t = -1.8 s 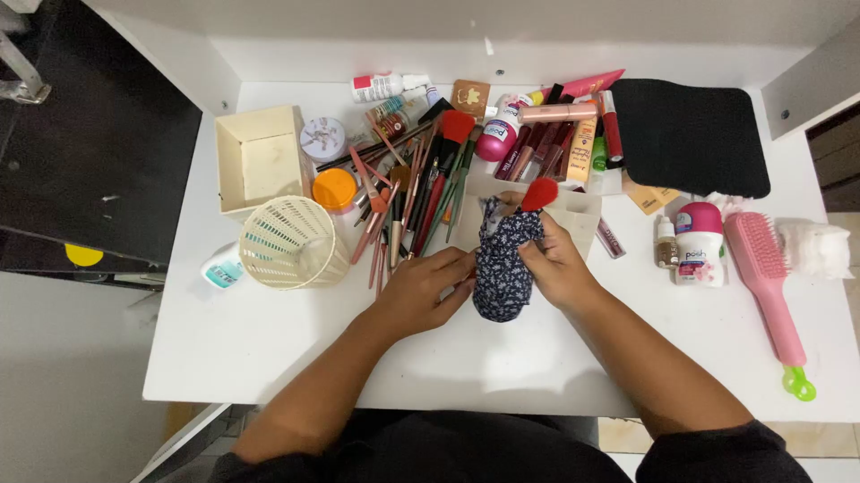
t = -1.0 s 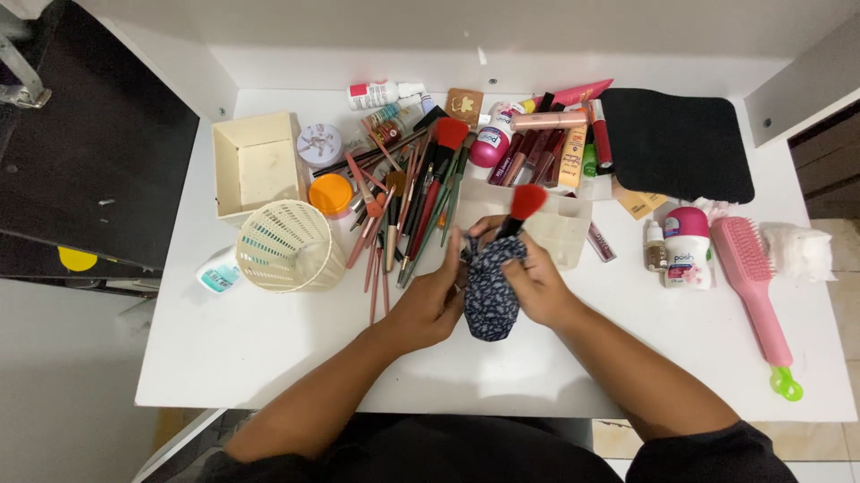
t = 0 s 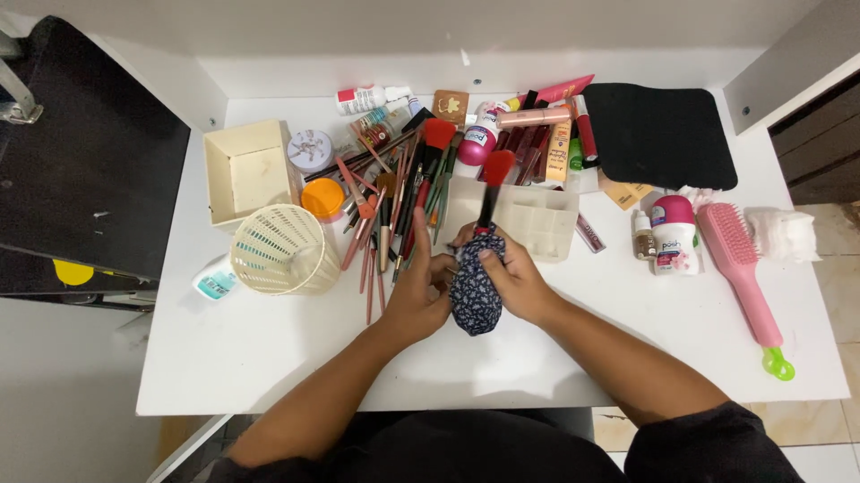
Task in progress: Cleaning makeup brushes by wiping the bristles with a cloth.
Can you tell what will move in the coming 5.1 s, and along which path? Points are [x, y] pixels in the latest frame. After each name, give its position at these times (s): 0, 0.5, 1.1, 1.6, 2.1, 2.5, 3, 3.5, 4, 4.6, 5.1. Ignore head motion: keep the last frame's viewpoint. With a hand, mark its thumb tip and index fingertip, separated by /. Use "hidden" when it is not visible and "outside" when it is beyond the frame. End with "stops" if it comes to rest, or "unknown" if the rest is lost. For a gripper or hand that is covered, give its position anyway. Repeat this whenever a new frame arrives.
navy floral cloth: [474, 286] [469, 303] [460, 310] [465, 311] [490, 253] [494, 264] [501, 269] [528, 250] [498, 265] [509, 262] [511, 253]
slim red makeup brush: [482, 228] [456, 252] [420, 247] [422, 235] [420, 230] [481, 251] [467, 267] [470, 256] [470, 259] [473, 266] [457, 248]
left hand: [451, 290]/[415, 211] [454, 261]/[460, 235] [410, 241]/[421, 231] [429, 244]/[439, 236] [417, 240]/[436, 222] [465, 274]/[467, 253] [467, 276]/[471, 259] [459, 269]/[461, 253] [464, 271]/[468, 254] [469, 276]/[474, 265] [437, 269]/[451, 251]
right hand: [481, 249]/[464, 245] [460, 272]/[455, 269] [450, 283]/[454, 288] [459, 272]/[459, 287] [520, 220]/[500, 211] [509, 239]/[498, 218] [516, 232]/[501, 233] [562, 204]/[542, 201] [503, 235]/[492, 209] [523, 220]/[510, 224] [544, 220]/[505, 212]

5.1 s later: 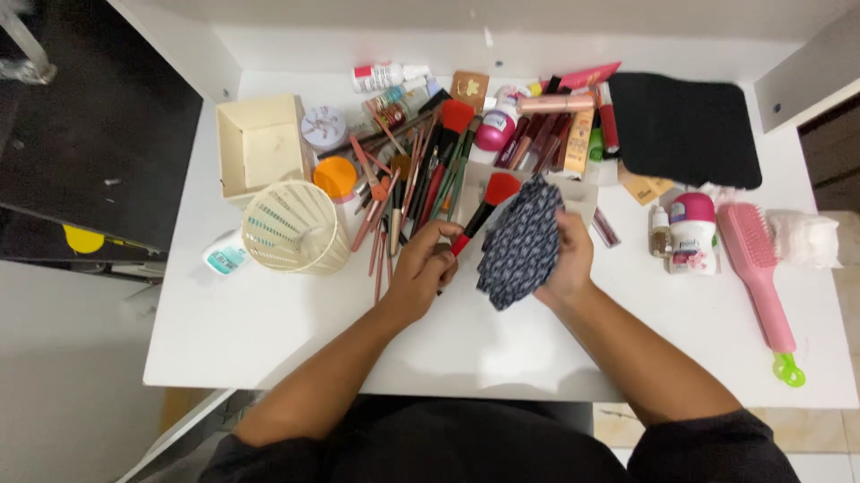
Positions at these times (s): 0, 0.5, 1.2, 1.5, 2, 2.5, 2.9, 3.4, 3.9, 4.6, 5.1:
navy floral cloth: [521, 243] [491, 244] [543, 233] [493, 260] [507, 275] [477, 295] [516, 257] [497, 257] [523, 260] [493, 259] [510, 249]
slim red makeup brush: [466, 235] [477, 233] [517, 224] [513, 217] [506, 207] [424, 220] [426, 219] [478, 246] [486, 264] [468, 241] [476, 250]
left hand: [445, 255]/[460, 238] [464, 256]/[458, 246] [472, 256]/[475, 265] [465, 260]/[469, 266] [448, 238]/[463, 223] [419, 221]/[422, 212] [417, 223]/[439, 215] [472, 260]/[476, 260] [476, 259]/[478, 283] [451, 253]/[468, 258] [471, 254]/[478, 252]
right hand: [558, 210]/[518, 200] [500, 239]/[492, 224] [560, 202]/[550, 195] [500, 239]/[487, 235] [503, 247]/[494, 256] [474, 282]/[468, 276] [530, 222]/[507, 232] [495, 259]/[480, 238] [537, 230]/[527, 235] [513, 256]/[513, 188] [519, 222]/[516, 206]

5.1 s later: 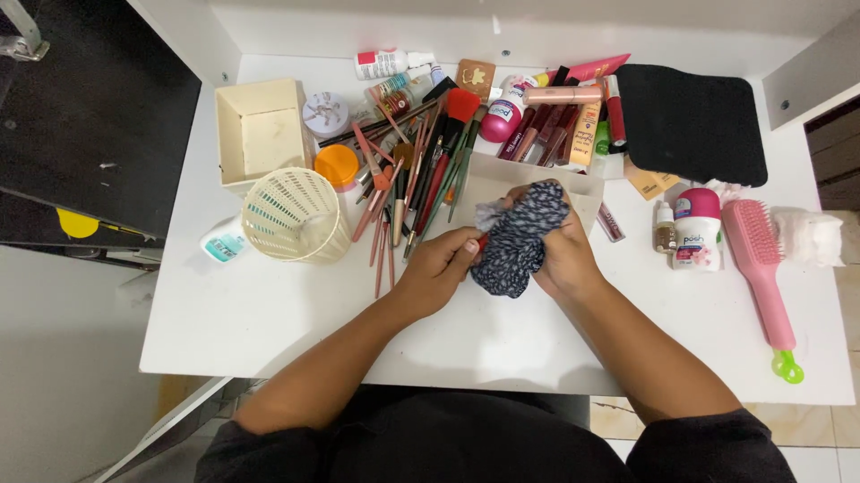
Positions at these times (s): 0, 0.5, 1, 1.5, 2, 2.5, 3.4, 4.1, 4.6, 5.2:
navy floral cloth: [517, 241] [563, 221] [519, 249] [490, 258] [499, 269] [466, 279] [532, 246] [531, 232] [513, 240] [486, 194]
slim red makeup brush: [482, 241] [487, 224] [497, 221] [509, 216] [486, 227] [437, 222] [441, 209] [467, 226] [482, 227] [478, 221]
left hand: [477, 245]/[484, 244] [470, 240]/[480, 224] [481, 257]/[485, 228] [461, 256]/[463, 239] [465, 231]/[475, 219] [432, 214]/[428, 207] [441, 220]/[455, 196] [465, 239]/[472, 215] [475, 246]/[475, 227] [474, 232]/[476, 253]
right hand: [527, 214]/[525, 197] [590, 178]/[561, 169] [515, 220]/[494, 201] [490, 250]/[473, 235] [493, 249]/[483, 261] [479, 281]/[446, 249] [516, 204]/[491, 209] [572, 187]/[521, 196] [547, 225]/[502, 205] [499, 185]/[489, 177]

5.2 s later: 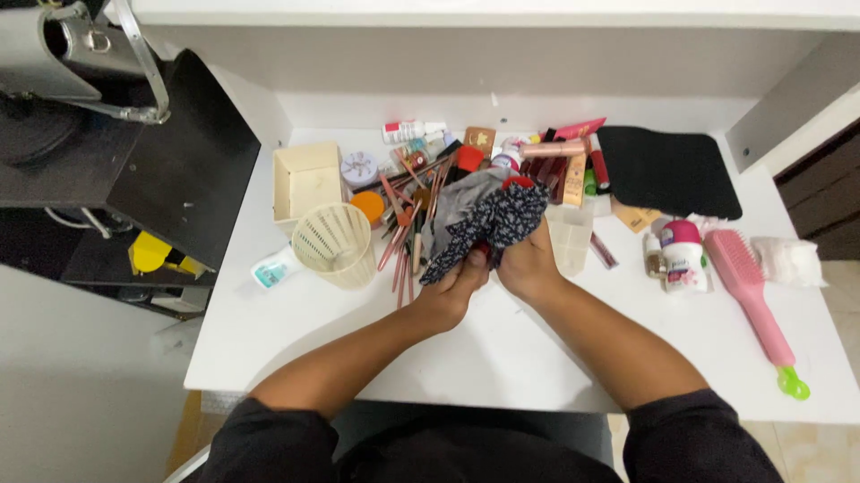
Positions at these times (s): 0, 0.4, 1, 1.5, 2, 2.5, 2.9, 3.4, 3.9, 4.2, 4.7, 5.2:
navy floral cloth: [488, 223] [491, 196] [492, 214] [517, 206] [495, 214] [517, 204] [541, 182] [458, 247] [466, 263] [457, 273] [443, 286] [496, 233]
slim red makeup brush: [482, 247] [487, 232] [472, 232] [469, 265] [455, 231] [501, 245] [474, 234] [463, 217] [451, 223] [436, 227] [405, 227] [439, 231]
left hand: [480, 255]/[482, 275] [467, 255]/[481, 255] [454, 254]/[468, 258] [460, 259]/[461, 283] [443, 245]/[446, 260] [492, 279]/[486, 273] [464, 258]/[479, 256] [458, 264]/[465, 272] [423, 227]/[428, 188] [425, 220]/[450, 221] [401, 211]/[400, 208] [433, 228]/[454, 232]
right hand: [498, 215]/[490, 210] [519, 179]/[501, 161] [492, 217]/[485, 190] [547, 159]/[526, 152] [489, 214]/[480, 194] [518, 182]/[511, 180] [565, 138]/[547, 144] [451, 247]/[442, 245] [454, 249]/[451, 255] [443, 260]/[444, 268] [457, 274]/[448, 261] [497, 194]/[472, 205]

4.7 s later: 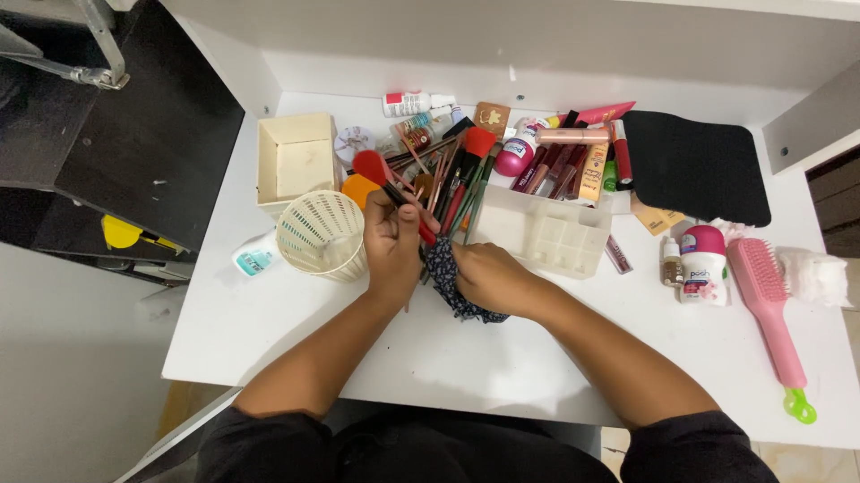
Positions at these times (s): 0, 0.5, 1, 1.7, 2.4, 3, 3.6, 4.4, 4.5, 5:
navy floral cloth: [451, 283] [515, 232] [466, 241] [552, 203] [489, 239] [505, 177] [342, 271] [380, 258] [400, 251] [514, 245]
slim red makeup brush: [414, 220] [450, 228] [457, 236] [495, 260] [470, 242] [476, 239] [310, 224] [341, 234] [339, 229] [324, 225]
left hand: [411, 206]/[409, 201] [446, 226]/[469, 229] [455, 241]/[463, 265] [492, 264]/[502, 271] [466, 246]/[476, 261] [465, 248]/[475, 251] [264, 245]/[283, 218] [315, 253]/[307, 231] [320, 249]/[297, 213] [443, 244]/[447, 228]
right hand: [467, 272]/[458, 257] [519, 189]/[489, 199] [475, 244]/[456, 236] [575, 168]/[561, 149] [482, 233]/[476, 228] [509, 137]/[497, 127] [349, 253]/[293, 213] [374, 239]/[344, 212] [399, 234]/[368, 204] [518, 225]/[491, 199]

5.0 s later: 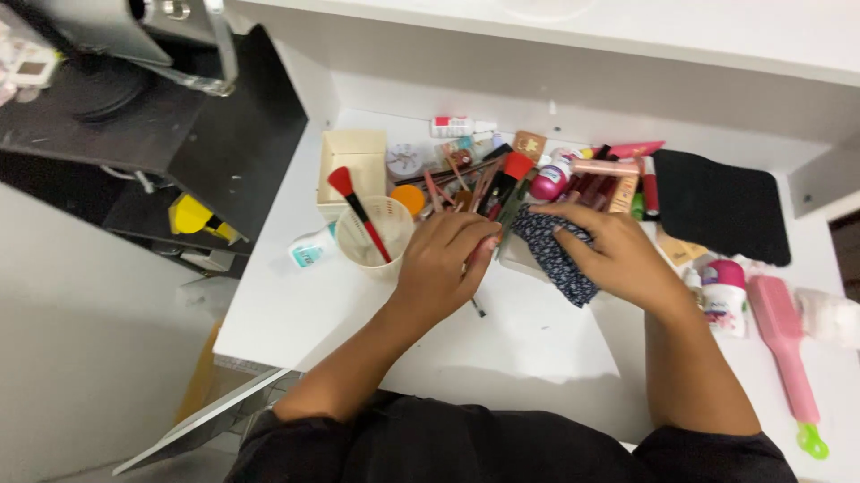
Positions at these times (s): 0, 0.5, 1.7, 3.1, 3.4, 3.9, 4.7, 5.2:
navy floral cloth: [552, 252] [570, 269] [592, 245] [579, 300] [628, 304] [577, 337] [580, 314] [576, 299]
large red powder brush: [494, 207] [494, 202] [512, 235] [529, 297] [540, 310] [530, 307] [533, 313] [520, 274]
left hand: [490, 244]/[494, 230] [506, 216]/[496, 198] [517, 229]/[524, 227] [544, 301]/[542, 291] [550, 325]/[552, 306] [536, 331]/[538, 308] [542, 337]/[536, 316] [526, 291]/[527, 267]
right hand: [558, 234]/[534, 208] [559, 265]/[541, 249] [638, 291]/[649, 193] [603, 256]/[592, 249] [691, 252]/[669, 246] [582, 292]/[542, 265] [609, 249]/[598, 270] [579, 240]/[544, 221]

